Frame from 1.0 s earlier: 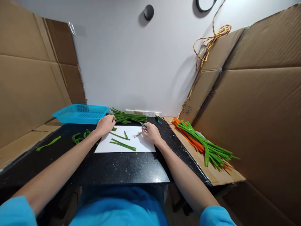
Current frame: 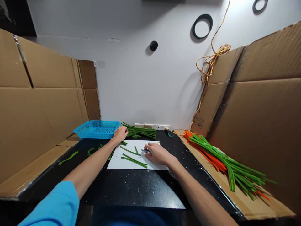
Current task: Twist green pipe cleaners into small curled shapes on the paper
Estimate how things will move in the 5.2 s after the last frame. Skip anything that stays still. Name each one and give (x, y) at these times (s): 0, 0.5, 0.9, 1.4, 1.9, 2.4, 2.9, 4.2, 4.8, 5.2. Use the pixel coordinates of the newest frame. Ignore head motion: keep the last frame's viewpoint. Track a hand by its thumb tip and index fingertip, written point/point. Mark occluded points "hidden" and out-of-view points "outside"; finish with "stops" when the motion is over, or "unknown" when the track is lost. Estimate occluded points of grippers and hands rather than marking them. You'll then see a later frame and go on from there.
long green pipe cleaner: hidden hidden (126, 126) (128, 126) (129, 126) (132, 125) (132, 125) (133, 136) (137, 143) (132, 142)
red-handled pliers: (146, 151) (147, 152) (148, 153) (148, 152) (149, 152) (151, 154) (151, 153) (147, 152) (137, 155) (137, 155)
left hand: (127, 131)/(126, 133) (128, 132)/(127, 133) (129, 131)/(128, 130) (125, 132)/(126, 132) (129, 132)/(128, 132) (133, 130)/(134, 129) (135, 131)/(134, 129) (139, 133)/(139, 133) (141, 141)/(138, 142) (140, 145)/(137, 144)
right hand: (146, 155)/(145, 152) (144, 155)/(147, 155) (143, 155)/(145, 154) (144, 155)/(145, 155) (144, 156)/(145, 156) (143, 157)/(144, 157) (143, 157)/(144, 156) (140, 157)/(143, 154) (143, 147)/(142, 144) (141, 152)/(136, 149)

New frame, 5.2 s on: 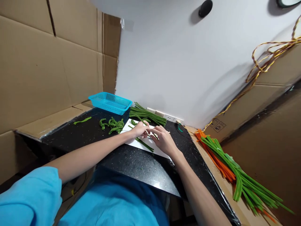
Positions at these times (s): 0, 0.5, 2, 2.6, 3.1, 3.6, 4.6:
long green pipe cleaner: (144, 124) (145, 119) (153, 129) (154, 128) (155, 127) (155, 126) (156, 125)
left hand: (151, 129)/(149, 127) (145, 123)/(147, 124) (154, 121)/(155, 131) (154, 123)/(148, 136) (154, 124)/(149, 137) (157, 122)/(156, 128) (157, 125)/(155, 129)
right hand: (151, 136)/(146, 132) (154, 135)/(150, 136) (157, 126)/(157, 125) (162, 123)/(163, 121) (162, 124)/(161, 123) (160, 124)/(160, 126) (161, 124)/(160, 126)

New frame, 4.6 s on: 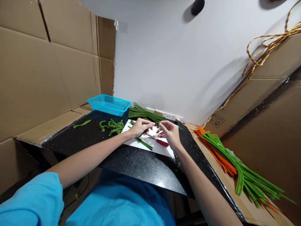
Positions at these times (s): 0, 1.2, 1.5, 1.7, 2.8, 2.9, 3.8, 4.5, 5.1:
long green pipe cleaner: (156, 124) (154, 127) (153, 129) (155, 127) (159, 124) (159, 125) (157, 126) (160, 125) (162, 125)
left hand: (157, 124)/(154, 128) (157, 127)/(152, 134) (158, 127)/(155, 133) (158, 126)/(157, 133) (152, 124)/(149, 130) stops
right hand: (160, 123)/(159, 125) (158, 125)/(158, 126) (159, 123)/(159, 126) (160, 123)/(161, 125) (169, 119)/(170, 122) (169, 120)/(170, 122) (163, 122)/(165, 125) (169, 120)/(170, 122) (172, 120)/(173, 123)

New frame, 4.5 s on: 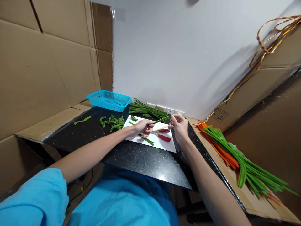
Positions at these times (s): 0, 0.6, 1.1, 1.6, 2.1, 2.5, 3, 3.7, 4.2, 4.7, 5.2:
left hand: (155, 122)/(150, 126) (156, 120)/(152, 127) (153, 117)/(149, 125) (151, 115)/(149, 122) (150, 114)/(150, 122) (148, 115)/(146, 122) (148, 113)/(146, 121) (148, 116)/(146, 122) (149, 118)/(147, 122) stops

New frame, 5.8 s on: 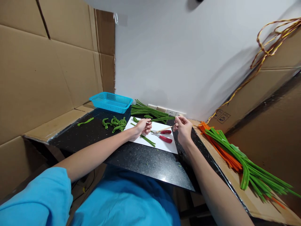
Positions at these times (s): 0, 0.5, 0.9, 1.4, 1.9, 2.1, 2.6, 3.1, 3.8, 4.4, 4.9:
long green pipe cleaner: (163, 119) (164, 120) (167, 121) (168, 122) (167, 122) (168, 124) (167, 125) (163, 126) (165, 124) stops
left hand: (151, 119)/(149, 124) (155, 122)/(157, 126) (157, 125)/(159, 127) (159, 123)/(157, 125) (157, 123)/(155, 124) (158, 124)/(156, 125) (159, 122)/(156, 122) (160, 121)/(156, 126) (160, 122)/(157, 124) stops
right hand: (175, 116)/(176, 119) (172, 116)/(174, 119) (162, 120)/(163, 122) (160, 123)/(161, 125) (159, 124)/(159, 121) (158, 126)/(159, 124) (159, 125)/(159, 123) (158, 125)/(159, 124) (159, 124)/(160, 123) stops

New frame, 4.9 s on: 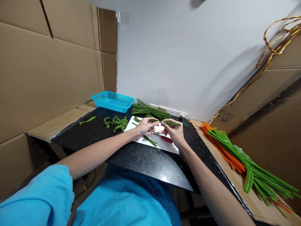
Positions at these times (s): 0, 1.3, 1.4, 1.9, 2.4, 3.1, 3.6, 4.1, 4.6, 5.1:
left hand: (162, 122)/(159, 123) (161, 123)/(157, 122) (160, 123)/(158, 122) (158, 122)/(157, 120) (160, 122)/(158, 117) (160, 122)/(156, 119) (160, 123)/(157, 120) (157, 121)/(154, 117) stops

